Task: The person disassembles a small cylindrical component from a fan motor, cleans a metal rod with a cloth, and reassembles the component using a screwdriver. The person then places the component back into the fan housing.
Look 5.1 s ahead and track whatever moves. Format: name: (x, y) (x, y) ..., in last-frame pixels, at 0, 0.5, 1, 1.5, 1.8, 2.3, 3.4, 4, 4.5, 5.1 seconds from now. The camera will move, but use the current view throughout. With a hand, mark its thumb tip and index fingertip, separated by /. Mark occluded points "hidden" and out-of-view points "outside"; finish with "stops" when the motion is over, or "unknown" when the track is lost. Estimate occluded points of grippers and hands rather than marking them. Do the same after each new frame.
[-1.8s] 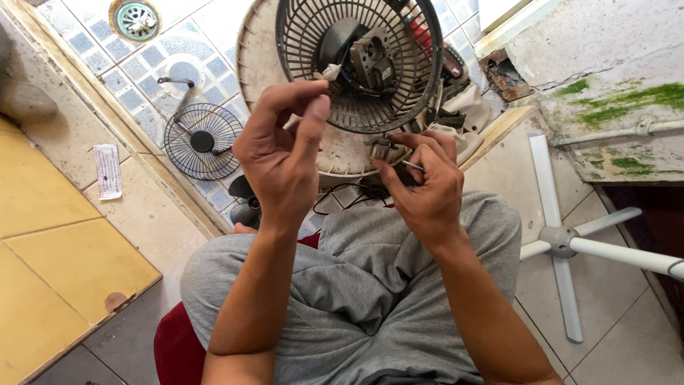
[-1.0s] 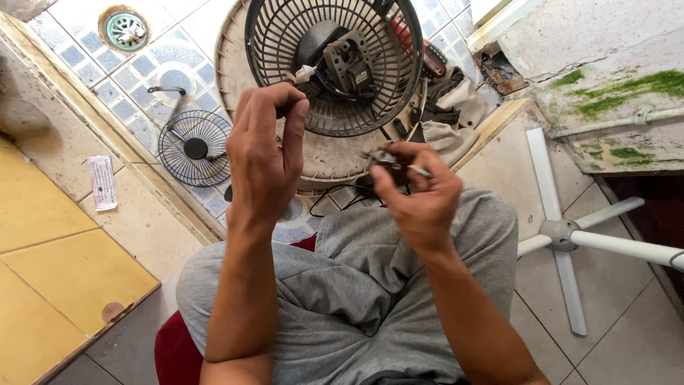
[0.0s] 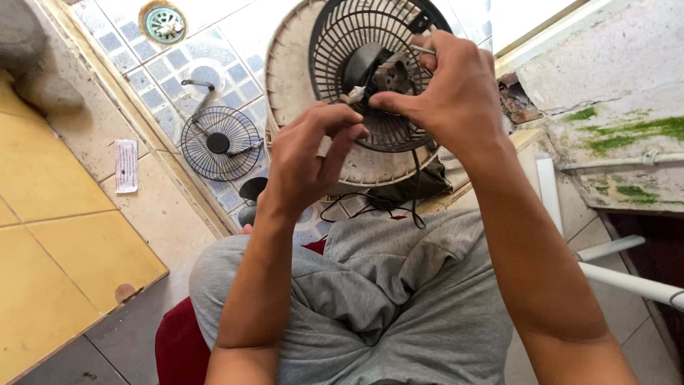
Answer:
cylindrical metal motor rotor with shaft: (448, 104) (415, 66) hidden hidden hidden hidden hidden hidden (445, 164) (432, 159)
long silver bolt: (423, 50) (443, 53) hidden hidden hidden hidden (444, 188) (428, 158) (469, 144) (499, 152)
small dark metal bearing bracket: hidden hidden hidden hidden (416, 57) (389, 32) (385, 170) (378, 147) (378, 175) (378, 175)
left hand: (359, 127)/(352, 118) (365, 125)/(359, 115) (370, 130)/(364, 121) (376, 136)/(369, 127) (378, 137)/(371, 129) (370, 128)/(365, 118) (341, 100)/(340, 87) (346, 94)/(343, 80) (368, 119)/(366, 111) (398, 171)/(396, 154)
right hand: (381, 94)/(420, 52) (399, 81)/(438, 79) (381, 55)/(408, 36) (394, 67)/(408, 34) (400, 64)/(408, 31) (388, 17)/(413, 10) (402, 178)/(437, 205) (397, 152)/(432, 176) (450, 172)/(460, 155) (432, 164)/(476, 164)

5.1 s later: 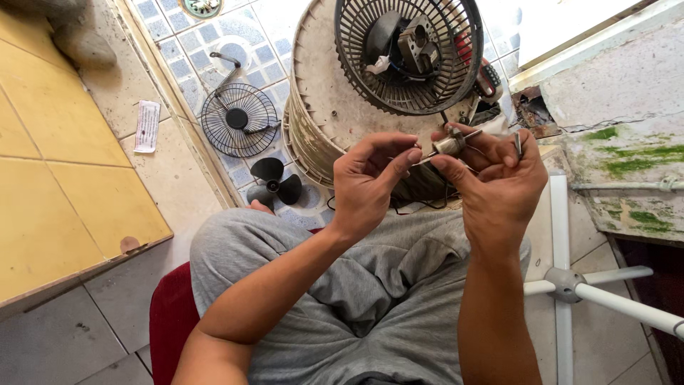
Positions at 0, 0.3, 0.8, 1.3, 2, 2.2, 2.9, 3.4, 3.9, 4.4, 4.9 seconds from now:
cylindrical metal motor rotor with shaft: (449, 144) (447, 142) (463, 121) (469, 110) (457, 122) (453, 123) (458, 132) (463, 139) (470, 143) (470, 144) (479, 143)
long silver bolt: (518, 143) (510, 145) (539, 130) (563, 122) (525, 140) (519, 136) (475, 129) (478, 133) (478, 137) (474, 135) (492, 135)
left hand: (413, 154)/(412, 137) (414, 151)/(414, 138) (417, 123)/(413, 106) (425, 125)/(427, 104) (436, 139)/(444, 125) (434, 134)/(440, 119) (442, 145)/(445, 128) (449, 154)/(451, 136) (451, 157)/(457, 139) stops
right hand: (448, 149)/(493, 153) (448, 152)/(488, 159) (476, 129)/(511, 143) (491, 122)/(526, 145) (459, 134)/(504, 155) (511, 151)/(506, 164) (482, 132)/(497, 123) (489, 139)/(502, 127) (481, 148)/(500, 126) (487, 146)/(489, 132) (499, 145)/(499, 132)

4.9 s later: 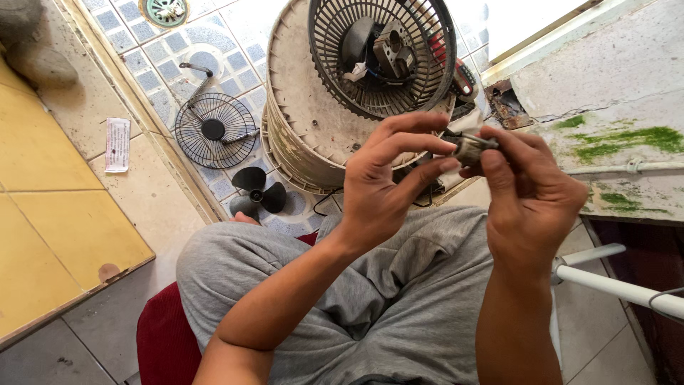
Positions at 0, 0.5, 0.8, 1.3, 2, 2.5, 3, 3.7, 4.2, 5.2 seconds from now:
cylindrical metal motor rotor with shaft: (468, 150) (461, 162) (456, 165) (454, 166) (463, 172) (444, 163) (413, 171) (333, 124) (326, 110) (355, 120)
long silver bolt: (480, 140) (465, 156) (459, 158) (458, 160) (466, 168) (454, 150) (421, 158) (336, 105) (329, 93) (362, 104)
screwdriver with American flag handle: (461, 79) (461, 79) (461, 79) (461, 79) (461, 79) (461, 79) (461, 79) (461, 79) (468, 77) (446, 186)
left hand: (447, 167)/(446, 148) (436, 153)/(427, 121) (435, 157)/(425, 143) (440, 163)/(430, 151) (439, 174)/(431, 155) (447, 183)/(436, 141) (408, 185)/(401, 147) (331, 141)/(315, 105) (325, 121)/(309, 86) (352, 134)/(342, 96)
right hand: (487, 150)/(487, 137) (477, 160)/(481, 146) (468, 162)/(475, 148) (468, 166)/(475, 152) (479, 172)/(483, 161) (462, 169)/(466, 150) (440, 178)/(439, 157) (450, 147)/(456, 138) (450, 80)/(463, 54) (451, 196)/(459, 169)

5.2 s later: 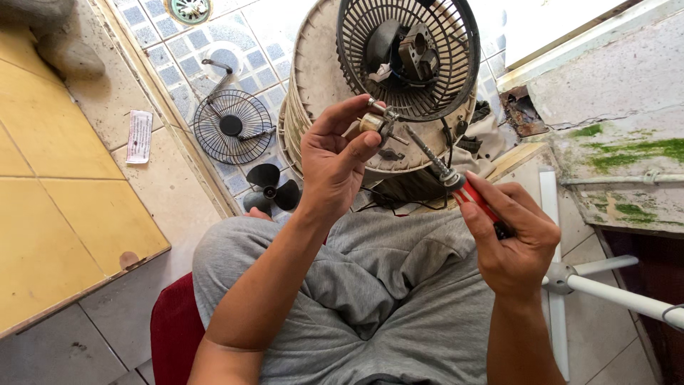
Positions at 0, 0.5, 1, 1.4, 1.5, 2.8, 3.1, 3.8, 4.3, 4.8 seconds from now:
screwdriver with American flag handle: (466, 192) (468, 190) (486, 191) (495, 183) (498, 184) (500, 180) (491, 182) (490, 190) (495, 185) (499, 184)
left hand: (371, 138)/(363, 101) (376, 141)/(369, 104) (383, 146)/(373, 106) stops
right hand: (467, 203)/(476, 176) (469, 200)/(476, 174) (493, 202)/(512, 183) (517, 201)/(534, 179) (515, 205)/(538, 181) (550, 189)/(529, 199) (546, 195)/(518, 202) (544, 193)/(513, 202) (530, 208)/(523, 203) (524, 208)/(533, 196)

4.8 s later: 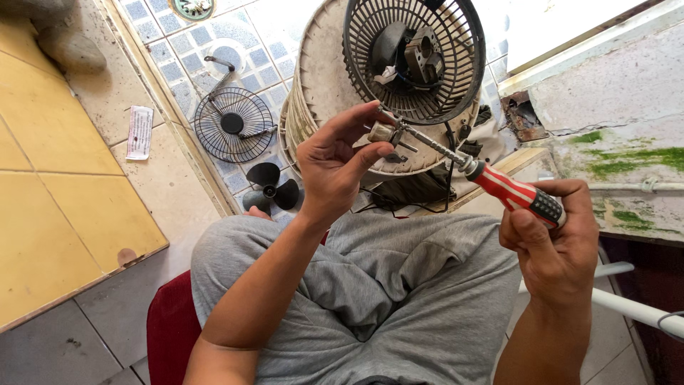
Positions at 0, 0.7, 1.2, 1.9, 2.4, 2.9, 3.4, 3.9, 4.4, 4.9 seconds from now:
cylindrical metal motor rotor with shaft: (384, 134) (386, 135) (381, 129) (389, 133) (388, 137) (382, 136) (384, 136) (328, 106) (350, 120) (406, 154)
long silver bolt: (389, 114) (391, 116) (385, 110) (396, 117) (392, 119) (383, 122) (384, 123) (327, 92) (354, 107) (416, 146)
screwdriver with American flag handle: (500, 186) (496, 191) (500, 189) (519, 190) (510, 186) (496, 191) (503, 186) (497, 175) (427, 152) (427, 141)
left hand: (385, 150)/(374, 106) (388, 151)/(376, 107) (385, 146)/(365, 96) (392, 147)/(388, 106) (372, 127)/(382, 107) (367, 127)/(373, 111) (375, 134)/(361, 100) (313, 104)/(302, 78) (339, 116)/(335, 96) (401, 151)/(400, 132)
right hand: (524, 211)/(533, 199) (520, 207)/(502, 194) (522, 210)/(513, 197) (526, 209)/(546, 192) (521, 209)/(543, 188) (535, 210)/(521, 189) (543, 204)/(531, 187) (529, 191)/(511, 177) (438, 169)/(450, 145) (454, 164)/(471, 144)

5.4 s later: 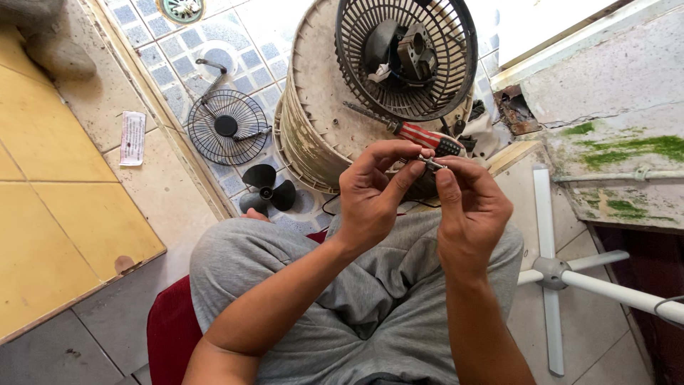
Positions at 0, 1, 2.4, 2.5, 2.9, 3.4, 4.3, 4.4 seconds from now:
cylindrical metal motor rotor with shaft: (425, 171) (434, 172) (444, 187) (445, 187) (444, 189) stops
long silver bolt: (432, 163) (437, 161) (437, 169) (437, 170) (437, 175) (439, 178) stops
left hand: (417, 169)/(416, 152) (421, 175)/(415, 150) (427, 181)/(417, 166) (430, 186)/(416, 167) (435, 199)/(413, 174) (435, 203)/(408, 178) (418, 184)/(409, 168) (418, 185)/(408, 169)
right hand: (444, 172)/(443, 162) (447, 183)/(468, 154) (479, 186)/(473, 178) (480, 188)/(475, 180) (476, 196)/(489, 170) (479, 198)/(493, 171) (471, 202)/(508, 183) (473, 205)/(512, 185)

